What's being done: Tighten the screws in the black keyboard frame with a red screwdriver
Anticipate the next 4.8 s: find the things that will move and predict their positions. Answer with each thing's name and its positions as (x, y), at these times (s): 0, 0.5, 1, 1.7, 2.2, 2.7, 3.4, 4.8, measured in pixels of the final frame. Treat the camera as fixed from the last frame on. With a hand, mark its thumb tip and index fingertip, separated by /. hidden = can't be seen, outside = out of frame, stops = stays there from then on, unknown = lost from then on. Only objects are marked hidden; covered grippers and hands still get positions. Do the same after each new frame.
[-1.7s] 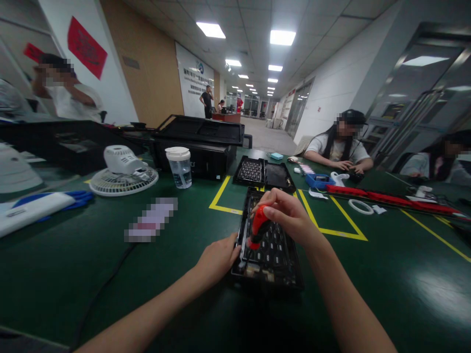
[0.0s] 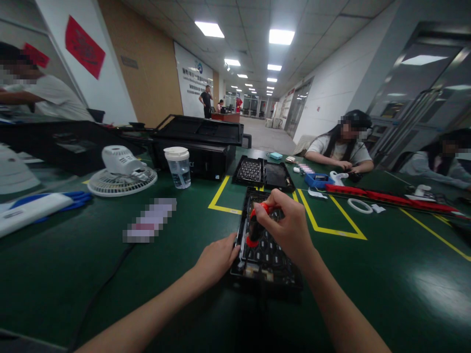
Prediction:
right hand: (258, 205)/(269, 215) (256, 206)/(271, 219) (257, 204)/(269, 214) (264, 202)/(258, 213) (264, 206)/(251, 212) (264, 207)/(254, 212) (264, 206)/(256, 208) (256, 209)/(261, 212)

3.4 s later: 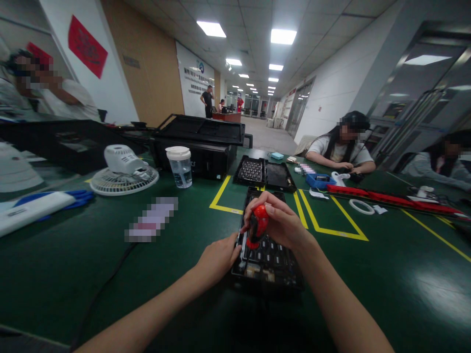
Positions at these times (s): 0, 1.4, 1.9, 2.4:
right hand: (267, 207)/(259, 208) (259, 209)/(264, 213) (253, 214)/(265, 216) (249, 212)/(263, 218)

